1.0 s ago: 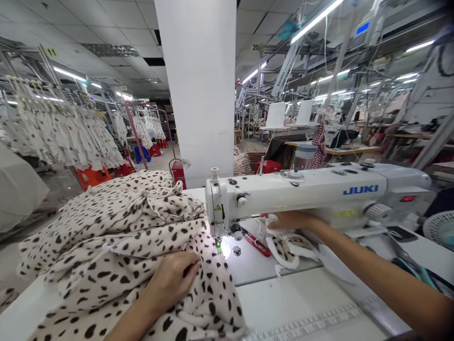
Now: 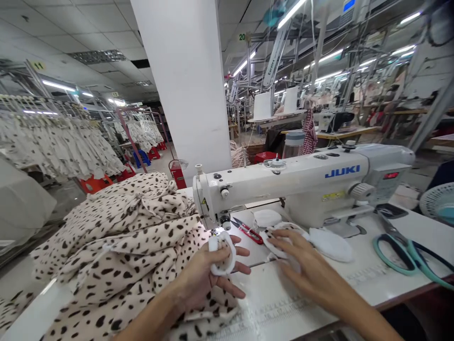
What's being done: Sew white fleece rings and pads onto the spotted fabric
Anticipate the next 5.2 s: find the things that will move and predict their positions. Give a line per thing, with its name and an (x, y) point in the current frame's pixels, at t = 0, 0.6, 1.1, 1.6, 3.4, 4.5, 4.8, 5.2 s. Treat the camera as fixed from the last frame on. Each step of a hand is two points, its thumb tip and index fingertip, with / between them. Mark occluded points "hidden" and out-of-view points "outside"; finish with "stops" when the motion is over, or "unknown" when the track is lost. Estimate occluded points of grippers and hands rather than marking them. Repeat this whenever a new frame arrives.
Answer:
white fleece ring with spotted center: (222, 254) (213, 261) (213, 265) (213, 259) hidden hidden hidden hidden
white fleece pad: hidden (293, 232) (295, 239) (254, 263) hidden (226, 269) (223, 267) (223, 265)
white fleece ring with spotted center: (285, 239) (287, 208) (281, 214) (281, 214) (281, 214) (299, 236) (300, 242) (300, 242)
left hand: (236, 249)/(242, 244) (218, 247)/(230, 257) (210, 237)/(231, 252) (214, 242)/(230, 248) unknown
right hand: (282, 262)/(266, 241) (294, 215)/(286, 206) (298, 243)/(297, 235) (266, 280)/(256, 259) unknown

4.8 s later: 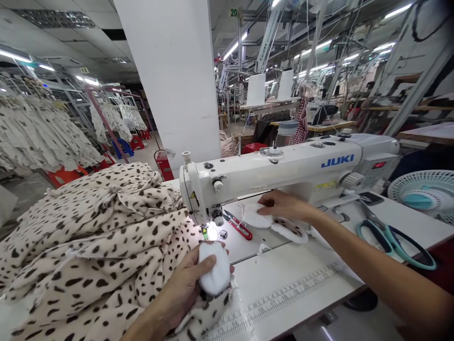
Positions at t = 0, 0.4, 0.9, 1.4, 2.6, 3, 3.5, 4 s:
white fleece pad: (214, 267) (214, 265) (212, 267) (214, 276) (207, 266) (204, 269) (199, 266) (199, 263)
white fleece pad: (257, 216) (264, 219) (261, 227) (262, 229) (255, 225) stops
left hand: (220, 253)/(222, 247) (214, 247)/(220, 243) (213, 249)/(219, 245) (220, 265)/(226, 253) (211, 258)/(205, 242) (209, 258)/(203, 243) (204, 253)/(200, 239) (203, 255)/(197, 235)
right hand: (256, 211)/(260, 211) (269, 215)/(270, 221) (266, 222)/(273, 222) (267, 225)/(273, 225) (209, 282)/(221, 292) (204, 286)/(222, 294) (198, 282)/(215, 289) (199, 279)/(209, 269)

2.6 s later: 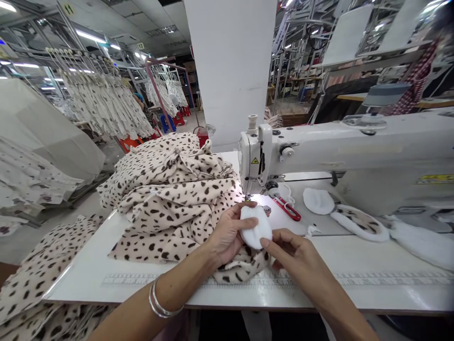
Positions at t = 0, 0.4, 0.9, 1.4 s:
left hand: (263, 220)/(254, 206) (260, 220)/(253, 207) (254, 215)/(249, 203) (256, 216)/(247, 199)
right hand: (260, 238)/(266, 251) (257, 239)/(270, 252) (251, 234)/(263, 246) (250, 233)/(255, 231)

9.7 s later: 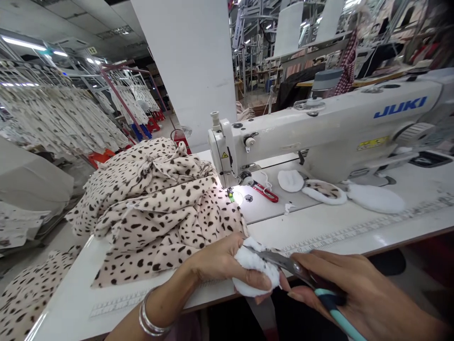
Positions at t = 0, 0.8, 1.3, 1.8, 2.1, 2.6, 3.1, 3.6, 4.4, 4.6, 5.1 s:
white fleece pad: (255, 269) (254, 283) (255, 291) (235, 226) (226, 230) (218, 221) (230, 227) (253, 238) (255, 227) (260, 228) (299, 204)
teal-handled scissors: hidden (312, 294) (317, 293) (368, 226) (319, 183) (328, 193) stops
left hand: (279, 289)/(293, 294) (271, 306)/(279, 326) (276, 316)/(286, 338) (253, 235)/(251, 222) (247, 240)/(240, 227) (249, 231)/(245, 228) (253, 207)/(254, 213) (258, 254)/(250, 199) (268, 217)/(267, 215) (261, 211)/(265, 214) (265, 230)/(266, 240)

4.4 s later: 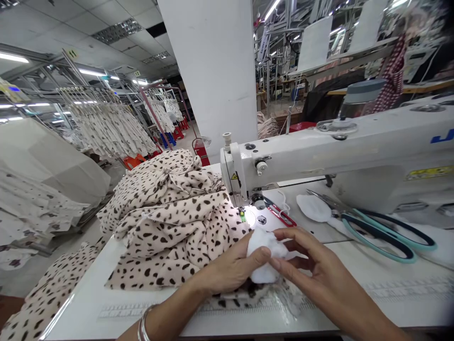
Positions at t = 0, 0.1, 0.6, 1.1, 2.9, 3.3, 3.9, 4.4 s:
white fleece ring with spotted center: hidden hidden (260, 271) (246, 252) (242, 240) (238, 242) (236, 237) (238, 239)
white fleece pad: (266, 256) (271, 259) (322, 238) stops
spotted fleece fabric: (181, 242) (181, 242) (181, 242) (181, 242) (186, 227) (185, 227) (187, 220) (188, 225)
left hand: (278, 254)/(279, 246) (271, 244)/(277, 245) (273, 269)/(275, 278) (252, 239)/(253, 237) (235, 225)/(237, 229) (234, 225)/(239, 228) (237, 217)/(238, 222) (240, 221)/(240, 225)
right hand: (272, 255)/(269, 239) (278, 251)/(276, 242) (271, 255)/(255, 241) (250, 234)/(254, 245) unknown

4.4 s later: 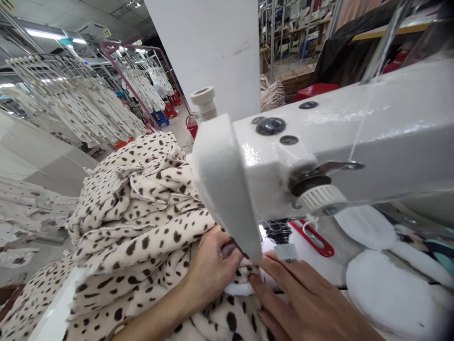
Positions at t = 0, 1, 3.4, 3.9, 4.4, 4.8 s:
white fleece ring with spotted center: (240, 279) (254, 283) (253, 279) (248, 281) (249, 276) (251, 270)
red thread snips: (313, 238) (304, 232) hidden hidden (319, 237) (319, 237)
spotted fleece fabric: (156, 275) (153, 312) (158, 288) (144, 298) (142, 297) (145, 293)
left hand: (243, 246)/(244, 254) (256, 284)/(256, 279) (246, 279)/(255, 270) (243, 280)/(236, 284) (243, 284)/(239, 285) (244, 278)/(252, 273)
right hand: (269, 296)/(253, 279) (316, 235)/(298, 222) unknown

